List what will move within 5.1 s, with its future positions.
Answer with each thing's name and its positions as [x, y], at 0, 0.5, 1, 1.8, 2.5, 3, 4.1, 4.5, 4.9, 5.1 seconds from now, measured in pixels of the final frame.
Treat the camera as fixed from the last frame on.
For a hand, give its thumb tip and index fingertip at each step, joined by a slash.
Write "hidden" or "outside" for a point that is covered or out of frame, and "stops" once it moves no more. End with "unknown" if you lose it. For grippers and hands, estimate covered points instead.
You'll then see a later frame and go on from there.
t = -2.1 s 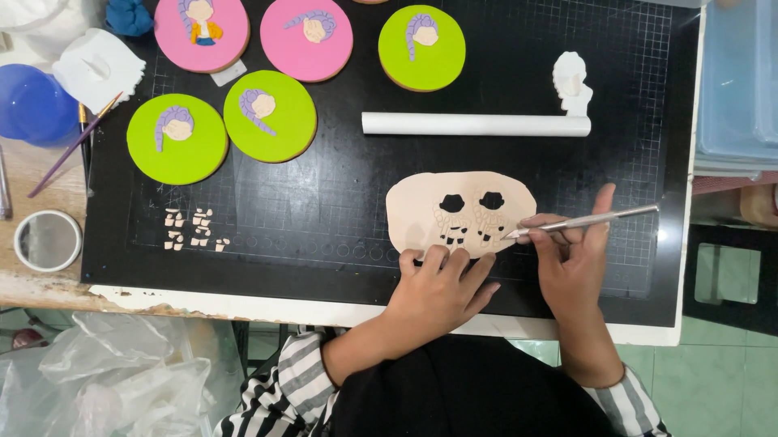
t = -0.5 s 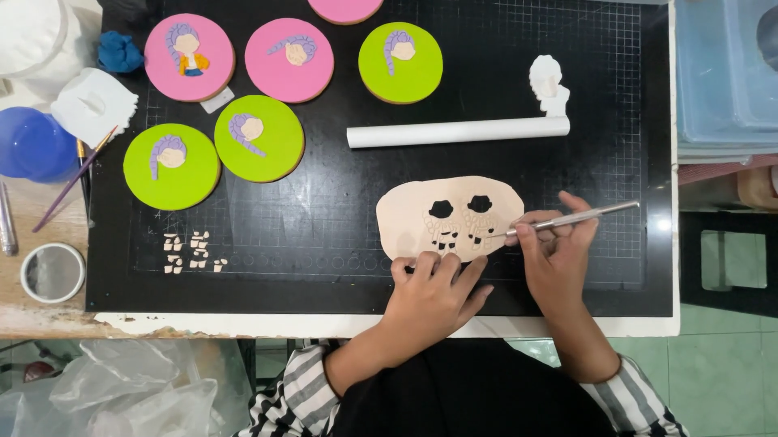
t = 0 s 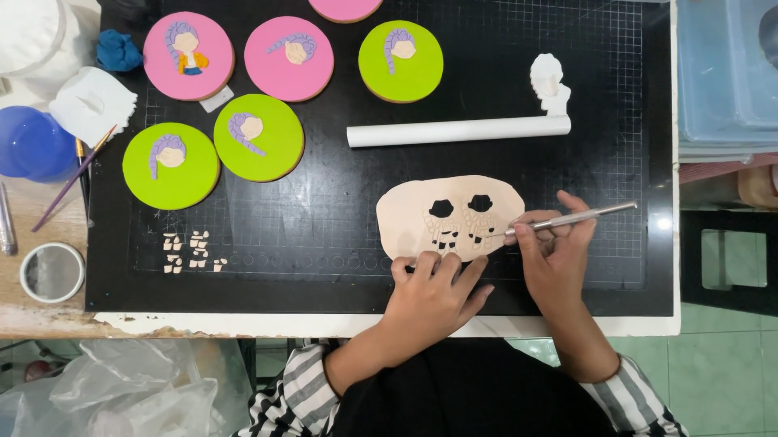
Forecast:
silver craft knife: [563, 220] [566, 220] [593, 237] [513, 312] [507, 310] [504, 309] [576, 197] [567, 205] stops
left hand: [484, 287]/[481, 259] [486, 287]/[482, 259] [485, 289]/[482, 259] [488, 319]/[457, 316] [490, 320]/[455, 318] [490, 321]/[456, 318] [489, 312]/[470, 303] [487, 305]/[472, 296] stops
right hand: [522, 224]/[562, 193] [526, 224]/[572, 190] [540, 231]/[586, 211] [495, 285]/[504, 296] [489, 285]/[497, 294] [487, 287]/[495, 292] [558, 207]/[577, 171] [545, 215]/[562, 179] [541, 216]/[557, 183] [541, 215]/[555, 182]

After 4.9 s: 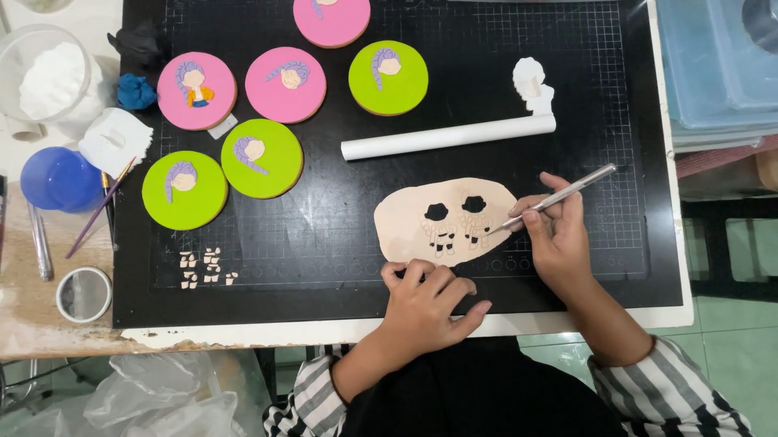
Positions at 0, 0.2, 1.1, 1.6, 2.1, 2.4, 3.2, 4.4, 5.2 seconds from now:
silver craft knife: [552, 199] [551, 200] [559, 200] [558, 204] [556, 206] [556, 205] [560, 207] [576, 207] [580, 217]
left hand: [483, 302]/[468, 293] [484, 301]/[469, 293] [481, 249]/[475, 238] [478, 248]/[476, 241] [480, 246]/[478, 240] [480, 245]/[478, 237] [479, 248]/[478, 239] [478, 247]/[478, 242] [436, 262]/[433, 258]
right hand: [531, 212]/[544, 179] [531, 211]/[542, 179] [536, 212]/[552, 180] [531, 214]/[548, 193] [531, 215]/[548, 196] [532, 215]/[548, 196] [536, 214]/[552, 198] [553, 213]/[571, 194] [561, 209]/[584, 196]

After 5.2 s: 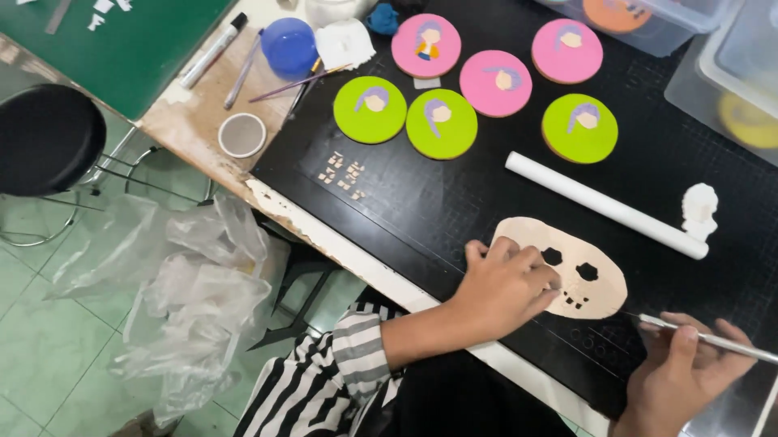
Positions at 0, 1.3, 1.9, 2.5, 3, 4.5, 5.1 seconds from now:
silver craft knife: [705, 339] [447, 235] [394, 205] [396, 211] [396, 250] [374, 249] [377, 250]
left hand: [554, 291]/[551, 285] [327, 187]/[331, 176] [340, 207]/[354, 204] [334, 204]/[351, 198] stops
right hand: [690, 321]/[721, 324] [420, 222]/[416, 212] [371, 197]/[373, 191] [373, 204]/[375, 198] [375, 245]/[380, 237] [361, 234]/[362, 226] [364, 233]/[363, 230]

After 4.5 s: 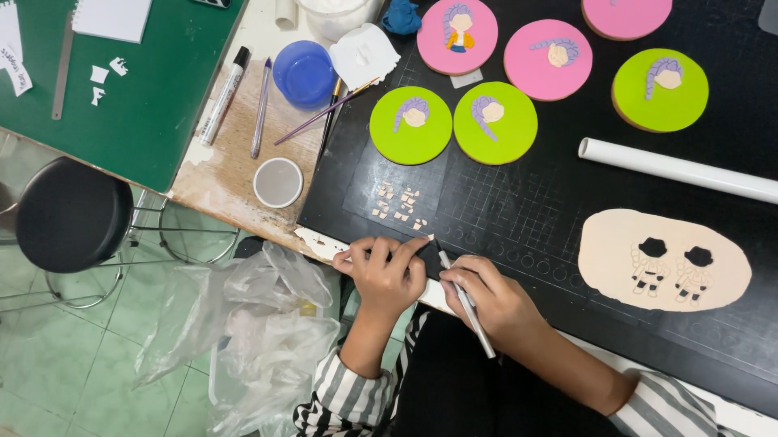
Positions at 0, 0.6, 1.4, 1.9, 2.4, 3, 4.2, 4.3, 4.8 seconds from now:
silver craft knife: [464, 299] [468, 298] outside [731, 425] outside outside [762, 417] [764, 419] outside
left hand: [403, 252]/[425, 240] [407, 253]/[427, 244] [434, 239]/[417, 247] [432, 235]/[417, 241] [426, 234]/[419, 239] [426, 240]/[406, 253] [656, 364]/[660, 357] [660, 366]/[658, 361] [664, 386]/[600, 358]
right hand: [444, 283]/[445, 275] [448, 281]/[446, 278] outside unknown

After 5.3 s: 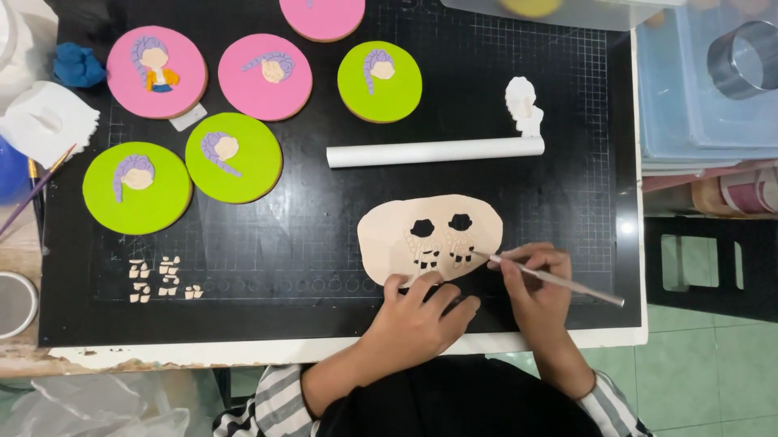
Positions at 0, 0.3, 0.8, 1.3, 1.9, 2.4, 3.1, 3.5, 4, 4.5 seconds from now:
silver craft knife: [548, 278] [532, 281] [528, 280] [533, 280] [545, 260] [541, 236] [539, 239] [543, 239] [544, 252] [539, 265]
right hand: [504, 262]/[525, 264] [492, 264]/[515, 267] [490, 264]/[511, 268] [493, 261]/[514, 265] [505, 251]/[529, 247] [501, 238]/[526, 231] [499, 239]/[525, 233] [505, 237]/[531, 226] [500, 243]/[528, 243] [495, 247]/[522, 254]

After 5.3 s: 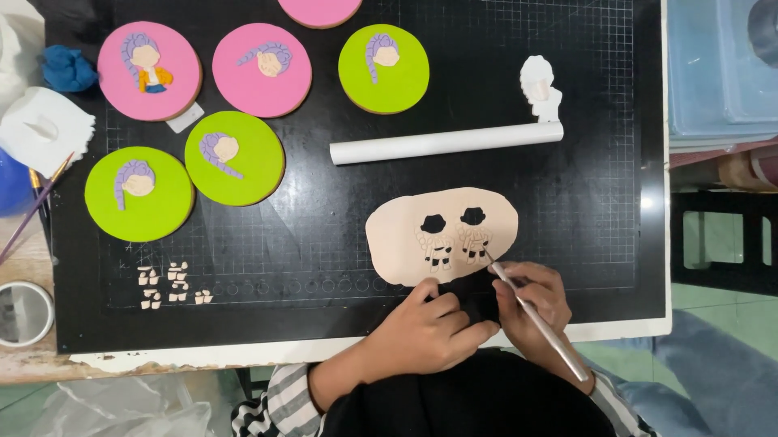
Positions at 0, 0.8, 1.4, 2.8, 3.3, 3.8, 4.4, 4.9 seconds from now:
silver craft knife: [535, 316] [518, 302] [561, 289] [564, 258] [559, 268] stops
left hand: [479, 319]/[482, 326] [476, 319]/[483, 325] [476, 323]/[489, 324] [453, 250]/[455, 241] [444, 248]/[448, 241] [443, 247]/[448, 240] [468, 250]/[475, 238] [463, 251]/[473, 241]
right hand: [493, 286]/[517, 294] [484, 275]/[505, 286] [518, 262]/[536, 272] [521, 246]/[539, 247] [513, 253]/[535, 256] [510, 252]/[534, 257] [515, 251]/[536, 255] [516, 250]/[538, 255]

